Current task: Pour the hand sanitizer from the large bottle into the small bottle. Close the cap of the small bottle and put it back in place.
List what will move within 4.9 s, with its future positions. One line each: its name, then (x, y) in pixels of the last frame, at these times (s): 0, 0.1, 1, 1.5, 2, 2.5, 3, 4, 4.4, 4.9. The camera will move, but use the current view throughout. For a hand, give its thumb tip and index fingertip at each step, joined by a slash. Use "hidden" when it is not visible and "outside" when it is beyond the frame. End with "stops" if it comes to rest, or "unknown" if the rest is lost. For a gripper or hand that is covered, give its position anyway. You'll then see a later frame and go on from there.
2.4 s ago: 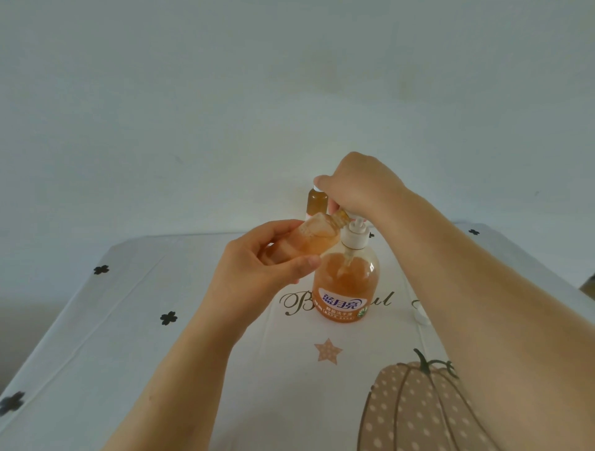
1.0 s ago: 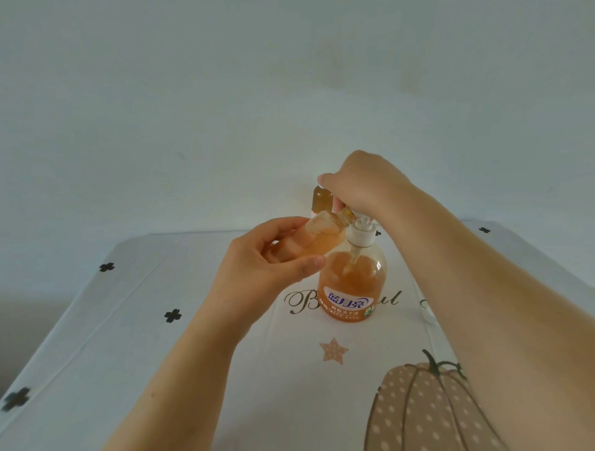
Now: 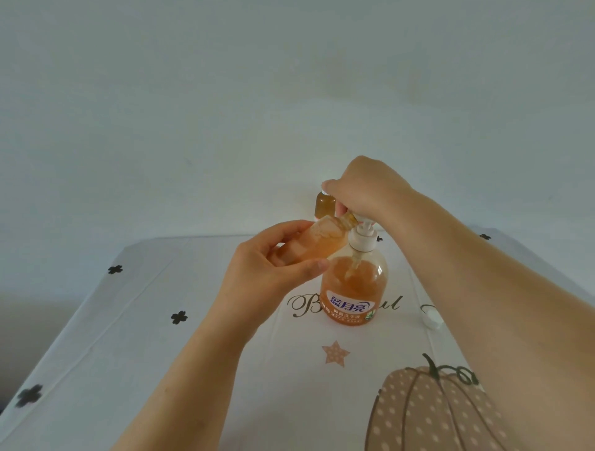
small clear bottle: (314, 241) (314, 242) (313, 241) (314, 246) (315, 245) (319, 249) (322, 287) (336, 310) (329, 323) (325, 320)
white screw cap: (432, 319) (432, 319) (432, 319) (432, 319) (432, 319) (432, 319) (432, 319) (389, 299) (376, 313) (367, 308)
left hand: (329, 263)/(318, 226) (331, 263)/(318, 227) (333, 265)/(318, 227) (326, 269)/(316, 232) (326, 267)/(321, 238) (333, 271)/(330, 247) (341, 318)/(331, 288) (358, 352)/(347, 308) (352, 362)/(345, 322) (345, 358)/(344, 319)
right hand: (333, 184)/(339, 205) (332, 187)/(338, 208) (333, 185)/(338, 207) (331, 194)/(335, 219) (337, 184)/(341, 203) (359, 147)/(352, 180) (427, 274)/(419, 270) (387, 303)/(370, 286) (351, 288)/(375, 323) (359, 282)/(354, 305)

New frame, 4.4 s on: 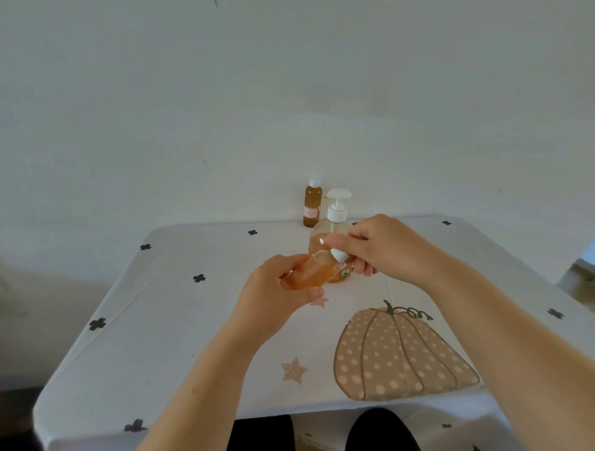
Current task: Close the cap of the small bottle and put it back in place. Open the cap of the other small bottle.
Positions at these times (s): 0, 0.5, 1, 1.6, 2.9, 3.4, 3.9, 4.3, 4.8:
small clear bottle: (311, 271) (308, 269) (306, 267) (262, 247) (221, 207) stops
small amber bottle: (311, 206) (311, 206) (311, 206) (311, 206) (311, 206) (311, 206) (311, 206) (312, 205) (313, 168)
white screw cap: (339, 254) (334, 252) (330, 246) (269, 218) (220, 185) stops
white screw cap: (314, 182) (314, 182) (314, 182) (314, 182) (314, 182) (314, 182) (314, 182) (314, 181) (324, 139)
left hand: (324, 287)/(319, 259) (320, 286)/(318, 259) (319, 282)/(316, 260) (273, 251)/(270, 238) (218, 191)/(201, 181) (252, 159)/(240, 142) (294, 185)/(292, 181) (312, 199)/(308, 193) (319, 152)/(310, 150)
right hand: (323, 238)/(340, 262) (328, 235)/(326, 251) (326, 248)/(325, 247) (296, 224)/(280, 224) (250, 196)/(238, 191) (280, 116)/(276, 121) (329, 178)/(327, 176) (324, 199)/(319, 198) (329, 154)/(324, 158)

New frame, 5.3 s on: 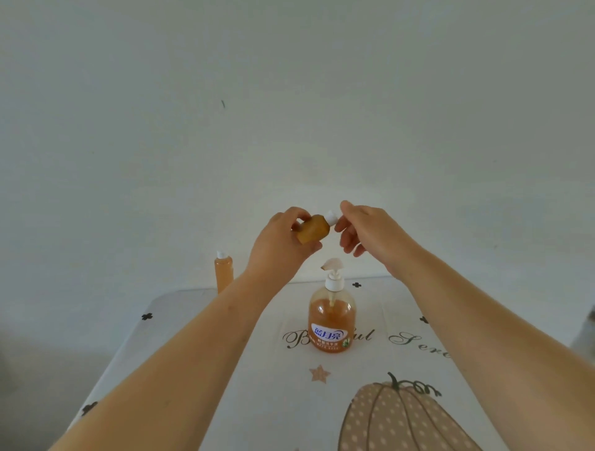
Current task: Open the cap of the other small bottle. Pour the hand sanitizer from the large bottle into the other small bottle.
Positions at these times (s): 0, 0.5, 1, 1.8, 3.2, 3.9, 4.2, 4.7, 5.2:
small amber bottle: (311, 230) (325, 255) (326, 262) (288, 281) (298, 282) (296, 272) (293, 276) (293, 281) (291, 276)
white screw cap: (332, 218) (345, 246) (349, 256) hidden (379, 332) stops
left hand: (321, 240)/(310, 218) (330, 259)/(326, 243) (332, 271)/(329, 247) (302, 265)/(301, 278) (309, 289)/(293, 271) (304, 283)/(297, 261) (299, 289)/(290, 267) (293, 287)/(284, 277) (288, 286)/(283, 271)
right hand: (343, 205)/(335, 231) (343, 242)/(339, 249) (344, 248)/(342, 250) (363, 264)/(363, 256) (325, 256)/(322, 258) (328, 227)/(327, 243) (328, 242)/(325, 259) (321, 245)/(322, 266) (329, 239)/(321, 263)

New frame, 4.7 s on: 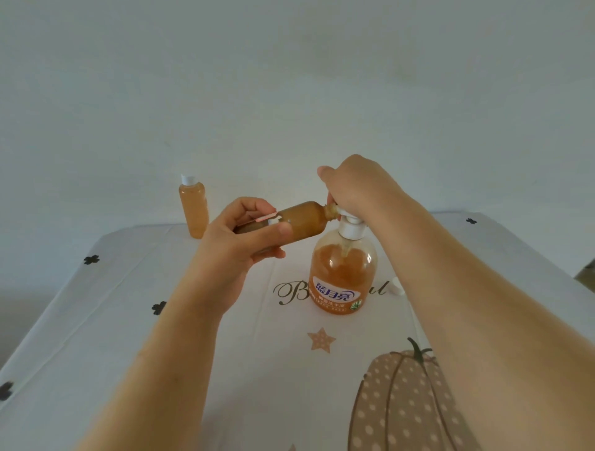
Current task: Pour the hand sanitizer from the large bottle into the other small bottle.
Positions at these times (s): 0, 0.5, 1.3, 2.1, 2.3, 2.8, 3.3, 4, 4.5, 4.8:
small amber bottle: (290, 223) (288, 215) (284, 219) (283, 212) (281, 215) (286, 212) (283, 221) stops
left hand: (289, 230)/(276, 215) (283, 229)/(275, 206) (273, 209)/(270, 205) (274, 210)/(273, 198) (274, 212)/(272, 200) (278, 213)/(275, 201) (281, 225)/(271, 213) (289, 220)/(273, 209) (283, 221)/(273, 211) (283, 222)/(273, 213)
right hand: (329, 170)/(328, 199) (344, 160)/(330, 196) (322, 185)/(332, 202) unknown

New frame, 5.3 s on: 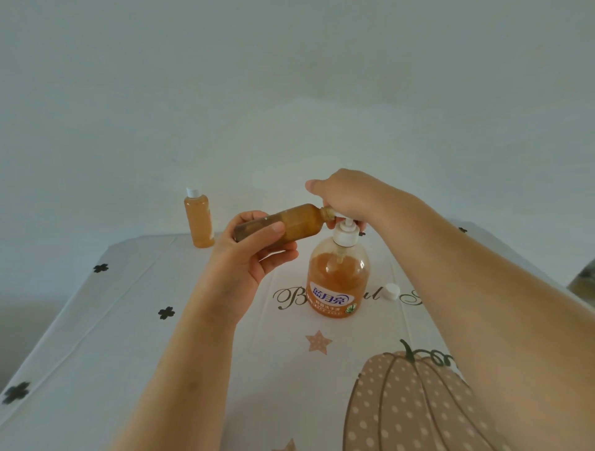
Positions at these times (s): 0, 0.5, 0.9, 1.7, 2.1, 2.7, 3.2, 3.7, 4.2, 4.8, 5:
right hand: (328, 189)/(325, 204) (328, 193)/(325, 200) (319, 171)/(326, 203) (329, 183)/(326, 205) (324, 178)/(325, 206) (320, 179)/(323, 206) (317, 185)/(323, 207) (318, 177)/(326, 207) (315, 192)/(323, 208) (319, 175)/(326, 201) (319, 178)/(326, 203)

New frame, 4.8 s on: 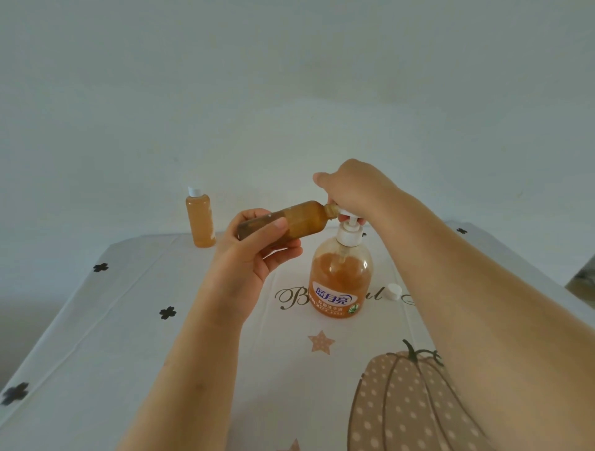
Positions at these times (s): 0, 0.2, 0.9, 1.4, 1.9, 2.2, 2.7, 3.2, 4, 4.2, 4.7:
right hand: (322, 175)/(329, 201) (322, 178)/(329, 203) (318, 183)/(327, 206) (313, 177)/(327, 203) (308, 187)/(322, 211) (315, 180)/(323, 206) (314, 175)/(325, 202) (315, 181)/(325, 209) (311, 172)/(324, 208) (312, 172)/(324, 211) (316, 161)/(330, 203)

